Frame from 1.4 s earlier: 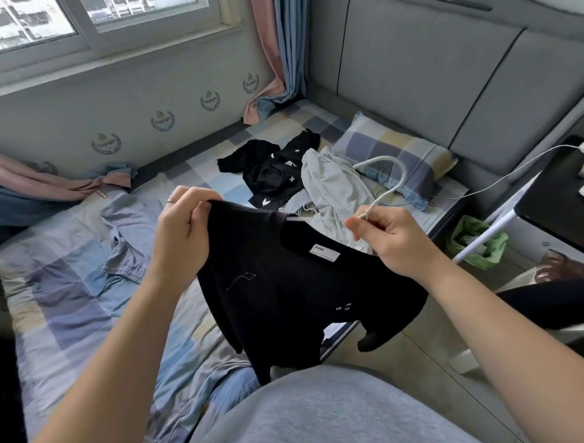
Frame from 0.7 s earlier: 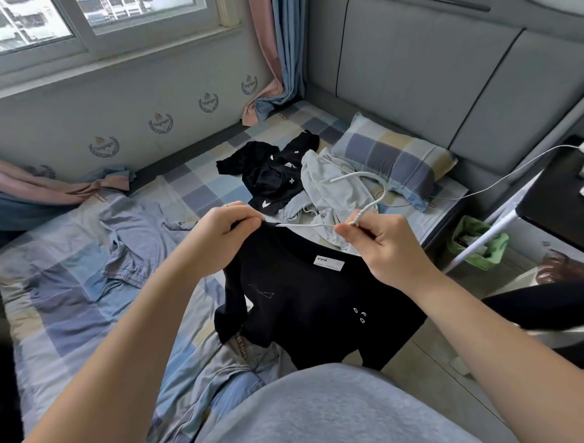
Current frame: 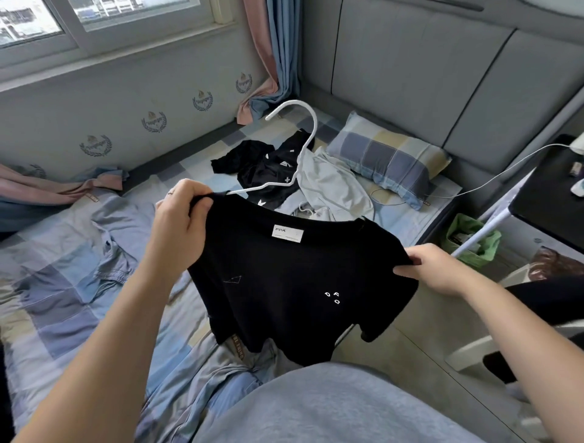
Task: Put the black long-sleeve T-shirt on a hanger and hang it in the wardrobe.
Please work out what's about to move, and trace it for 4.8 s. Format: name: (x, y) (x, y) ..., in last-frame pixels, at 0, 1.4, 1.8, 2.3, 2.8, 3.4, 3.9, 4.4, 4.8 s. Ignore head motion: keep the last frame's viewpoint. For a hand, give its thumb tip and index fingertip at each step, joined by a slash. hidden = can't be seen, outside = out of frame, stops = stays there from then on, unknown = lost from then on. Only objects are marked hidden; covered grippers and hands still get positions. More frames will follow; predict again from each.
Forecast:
black long-sleeve T-shirt: (292, 279) outside outside hidden hidden hidden hidden hidden hidden
white wire hanger: (293, 181) outside hidden hidden hidden hidden hidden hidden hidden
left hand: (204, 201)/(211, 199) (550, 305)/outside outside unknown
right hand: (393, 271)/(388, 275) outside unknown

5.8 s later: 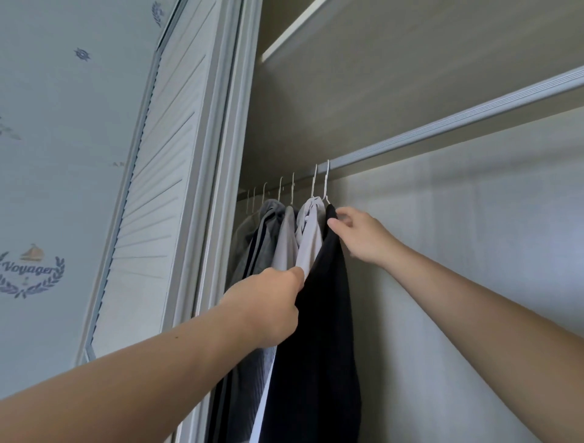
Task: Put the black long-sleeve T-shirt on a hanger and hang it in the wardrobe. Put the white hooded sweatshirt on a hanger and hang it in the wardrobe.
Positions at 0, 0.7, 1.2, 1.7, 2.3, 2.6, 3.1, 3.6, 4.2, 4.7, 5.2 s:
black long-sleeve T-shirt: (319, 347) (114, 422) hidden hidden hidden hidden hidden hidden hidden hidden hidden
white wire hanger: (326, 197) (116, 95) hidden hidden hidden hidden hidden hidden hidden hidden hidden

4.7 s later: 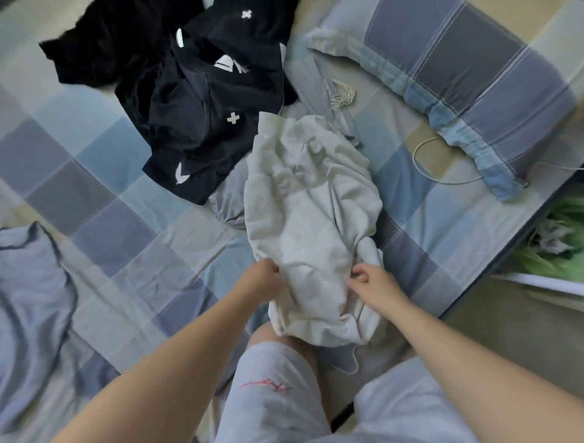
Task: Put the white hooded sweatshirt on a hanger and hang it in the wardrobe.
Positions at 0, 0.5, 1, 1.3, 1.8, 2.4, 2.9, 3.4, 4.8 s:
white hooded sweatshirt: (315, 233) (314, 237) (319, 259) (340, 282) outside hidden hidden hidden hidden
left hand: (281, 279)/(276, 276) (302, 160)/(294, 139) (313, 203)/(301, 189) (320, 270)/(313, 258) outside/(386, 435) unknown
right hand: (345, 282)/(347, 278) (322, 164)/(330, 127) (341, 189)/(336, 172) (380, 254)/(377, 247) outside unknown

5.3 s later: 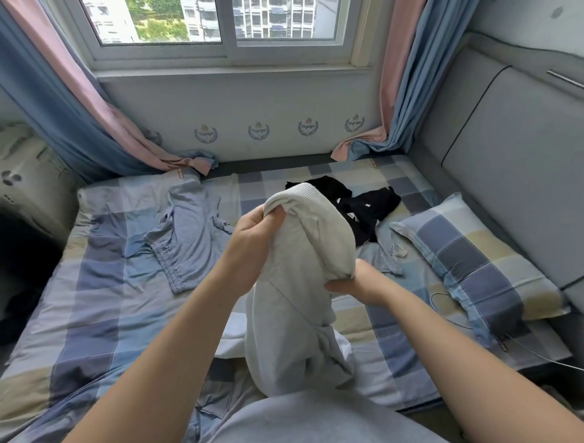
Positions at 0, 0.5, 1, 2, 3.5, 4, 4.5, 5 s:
white hooded sweatshirt: (297, 301) (305, 318) (303, 296) (351, 294) (281, 310) (308, 328) (316, 328) (303, 321)
left hand: (283, 205)/(300, 209) (323, 271)/(322, 251) (295, 201)/(312, 203) (346, 282)/(329, 268) (280, 199)/(282, 213) (314, 283)/(298, 240) (296, 248)/(302, 257) (279, 227)/(286, 235)
right hand: (326, 286)/(330, 284) (316, 241)/(328, 250) (322, 284)/(322, 282) (369, 184)/(353, 207) (322, 322)/(327, 329) (336, 267)/(326, 267) (322, 309)/(319, 295) (352, 297)/(350, 305)

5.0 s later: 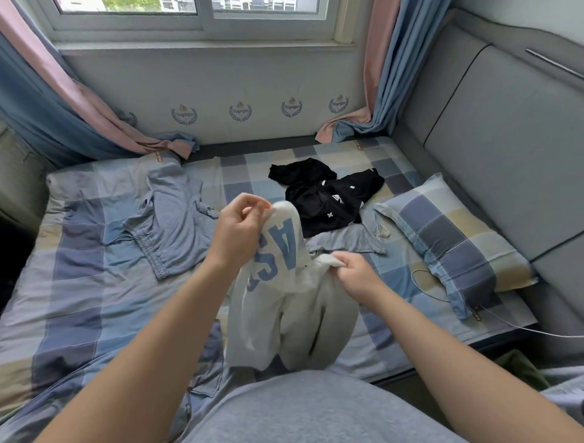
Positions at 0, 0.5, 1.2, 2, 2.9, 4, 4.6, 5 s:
white hooded sweatshirt: (287, 297) (323, 281) (288, 292) (299, 299) (310, 275) (319, 274) (308, 291) (305, 317)
left hand: (261, 204)/(268, 212) (344, 292)/(330, 269) (273, 223)/(261, 237) (283, 304)/(269, 302) (299, 301)/(295, 283) (290, 324)/(293, 326) (263, 269)/(266, 253) (259, 312)/(249, 294)
right hand: (335, 273)/(334, 280) (336, 196)/(321, 205) (327, 253)/(353, 228) (311, 255)/(301, 265) (346, 217)/(321, 229) (368, 205)/(327, 215) (345, 281)/(350, 271) (375, 304)/(365, 301)

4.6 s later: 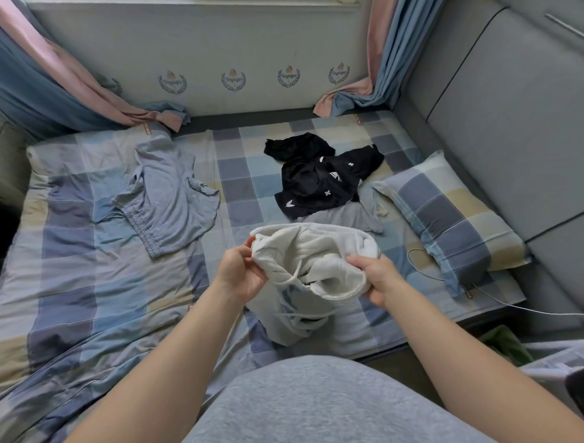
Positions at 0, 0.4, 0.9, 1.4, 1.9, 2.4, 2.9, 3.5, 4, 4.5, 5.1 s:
white hooded sweatshirt: (306, 274) (302, 298) (350, 321) outside outside hidden hidden hidden hidden hidden hidden
left hand: (260, 252)/(262, 235) (256, 294)/(245, 276) (294, 283)/(303, 286) outside/(453, 437) outside unknown
right hand: (344, 264)/(349, 253) (373, 285)/(363, 282) (445, 348)/(422, 339) outside outside unknown

